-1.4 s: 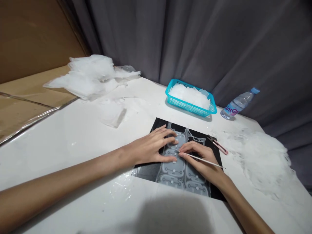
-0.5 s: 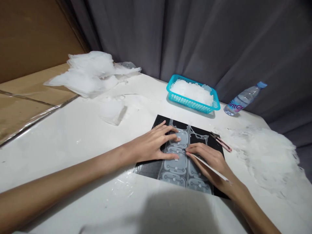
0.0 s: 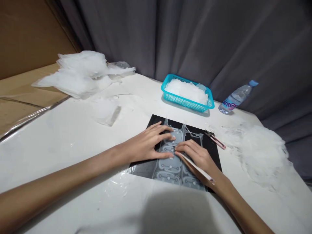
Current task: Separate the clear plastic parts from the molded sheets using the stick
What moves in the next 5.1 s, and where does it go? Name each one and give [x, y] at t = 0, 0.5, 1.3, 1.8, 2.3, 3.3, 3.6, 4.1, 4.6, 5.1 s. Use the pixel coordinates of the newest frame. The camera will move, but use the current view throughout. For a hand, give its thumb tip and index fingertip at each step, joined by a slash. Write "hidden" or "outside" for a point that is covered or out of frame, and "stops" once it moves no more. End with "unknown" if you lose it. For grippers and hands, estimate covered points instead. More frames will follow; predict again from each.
white flat stick: [196, 167] [195, 169] [203, 172] [183, 152] [175, 151] [188, 143] [192, 145] [208, 150] [200, 141] [227, 160]
clear molded plastic sheet: [180, 158] [180, 157] [180, 167] [179, 171] [179, 172] [180, 171] [180, 170] [181, 162] [176, 147] [180, 148]
clear plastic part: [174, 135] [175, 135] [173, 139] [172, 158] [173, 159] [175, 156] [176, 154] [174, 128] [174, 121] [177, 120]
left hand: [172, 158]/[174, 140] [173, 144]/[163, 146] [172, 129]/[171, 146] [177, 147]/[169, 147] [175, 148]/[167, 152] [175, 151]/[173, 146] [174, 151]/[171, 144] [171, 124]/[160, 121] [170, 114]/[165, 109] [187, 166]/[192, 145]
right hand: [178, 154]/[175, 154] [178, 150]/[172, 141] [182, 154]/[174, 148] [178, 139]/[170, 137] [173, 139]/[175, 144] [172, 142]/[172, 143] [176, 139]/[177, 144] [193, 137]/[195, 132] [198, 130]/[196, 132] [201, 148]/[202, 153]

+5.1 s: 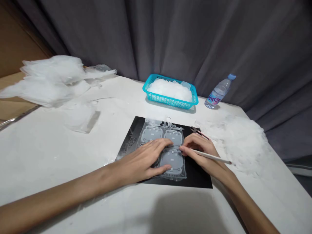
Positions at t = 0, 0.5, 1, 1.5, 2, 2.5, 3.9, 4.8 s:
white flat stick: [207, 155] [199, 158] [198, 159] [204, 158] [195, 162] [213, 128] [182, 147] [195, 164]
clear plastic part: [174, 137] [174, 137] [174, 137] [174, 137] [174, 137] [190, 119] [166, 150] [169, 148]
left hand: [170, 167]/[175, 144] [174, 158]/[176, 141] [174, 158]/[175, 141] [174, 159]/[175, 142] [175, 158]/[175, 141] [174, 156]/[171, 123] [171, 143]/[167, 145] [171, 148]/[172, 144]
right hand: [182, 147]/[184, 151] [178, 152]/[177, 155] [177, 151]/[177, 154] [182, 150]/[183, 153] [176, 151]/[174, 151] [201, 116]/[198, 120] [172, 139]/[172, 143] [179, 145]/[177, 145]

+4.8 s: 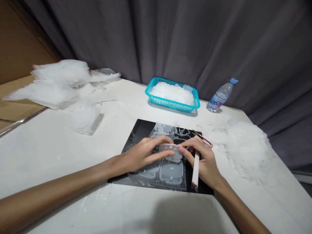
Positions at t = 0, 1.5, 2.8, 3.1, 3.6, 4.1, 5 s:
white flat stick: [196, 169] [186, 173] [194, 158] [187, 162] [176, 174] [176, 175] [180, 176]
clear molded plastic sheet: [161, 157] [162, 158] [175, 162] [174, 159] [174, 160] [173, 160] [174, 163]
clear plastic part: [170, 152] [170, 134] [175, 146] [165, 139] [161, 109] [170, 118] [176, 127]
left hand: [172, 152]/[173, 148] [157, 117]/[174, 130] [159, 124]/[180, 139] [159, 125]/[171, 131] [162, 110]/[165, 104] [168, 116]/[176, 109] [172, 113]/[183, 116]
right hand: [180, 149]/[178, 149] [174, 169]/[179, 161] [185, 146]/[185, 149] [184, 144]/[182, 141] [167, 165]/[171, 154] [164, 171]/[170, 154] [166, 181]/[170, 156]

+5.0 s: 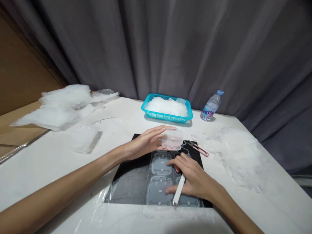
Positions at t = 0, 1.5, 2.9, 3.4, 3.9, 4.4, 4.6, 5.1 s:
white flat stick: [179, 190] [213, 164] [195, 174] [189, 187] [190, 182] [189, 188] [196, 187] [191, 188]
clear plastic part: [172, 140] [180, 143] hidden hidden hidden hidden hidden hidden
left hand: [166, 128]/[177, 129] [179, 147]/[183, 136] [159, 187]/[165, 166] [159, 184]/[166, 160] [156, 194]/[163, 177] [161, 200]/[164, 176] stops
right hand: [165, 196]/[168, 169] [192, 148]/[191, 160] [175, 165]/[174, 172] [169, 180]/[168, 180] [167, 180]/[168, 180] [168, 180]/[166, 180] [172, 179]/[171, 181] [170, 180]/[168, 181]

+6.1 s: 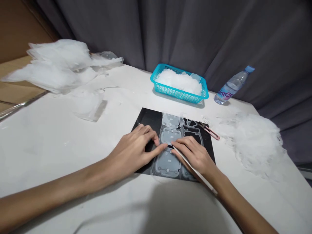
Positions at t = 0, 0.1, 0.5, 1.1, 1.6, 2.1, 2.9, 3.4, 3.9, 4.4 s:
white flat stick: [194, 170] [195, 170] [192, 172] [194, 163] [197, 165] [228, 163] [195, 155] [189, 158] [190, 157] [178, 157]
clear molded plastic sheet: [181, 148] [179, 148] [177, 148] [177, 148] [178, 149] [177, 148] [173, 148] [172, 149] [172, 151] [174, 149]
clear plastic part: [171, 137] [170, 136] [170, 137] [170, 136] [172, 136] [171, 135] [175, 129] [174, 131] [173, 132] [172, 132]
left hand: [167, 144]/[155, 146] [171, 147]/[161, 148] [172, 144]/[167, 150] [173, 144]/[165, 148] [172, 148]/[166, 149] [172, 142]/[168, 143] [176, 136]/[177, 136] [175, 137]/[176, 139] [176, 139]/[172, 143] [176, 138]/[172, 151]
right hand: [174, 150]/[171, 143] [175, 149]/[172, 143] [174, 149]/[171, 146] [174, 148]/[170, 143] [176, 150]/[170, 141] [201, 137]/[191, 153] [179, 139]/[178, 135] [175, 143]/[174, 141] [173, 145]/[179, 150] [175, 146]/[176, 145]

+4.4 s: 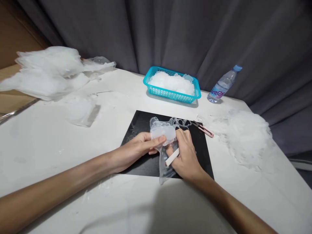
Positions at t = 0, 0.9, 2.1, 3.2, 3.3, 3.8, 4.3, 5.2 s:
white flat stick: [173, 157] [186, 160] [192, 155] [191, 158] [193, 155] [183, 153] [177, 165] [184, 157]
clear plastic part: [163, 133] [162, 135] [160, 139] [158, 140] [158, 142] [158, 141] [164, 138] [172, 142]
left hand: [169, 138]/[166, 152] [168, 138]/[166, 145] [168, 142]/[166, 146] [169, 148]/[167, 147] [169, 143]/[167, 147] [167, 140]/[167, 147] [166, 136]/[169, 141] [168, 156]/[170, 145]
right hand: [170, 147]/[171, 146] [170, 143]/[172, 146] [173, 149]/[171, 148] [174, 147]/[174, 149] [174, 147]/[171, 145] [174, 143]/[176, 144] [174, 146]/[167, 143] [180, 136]/[179, 139]

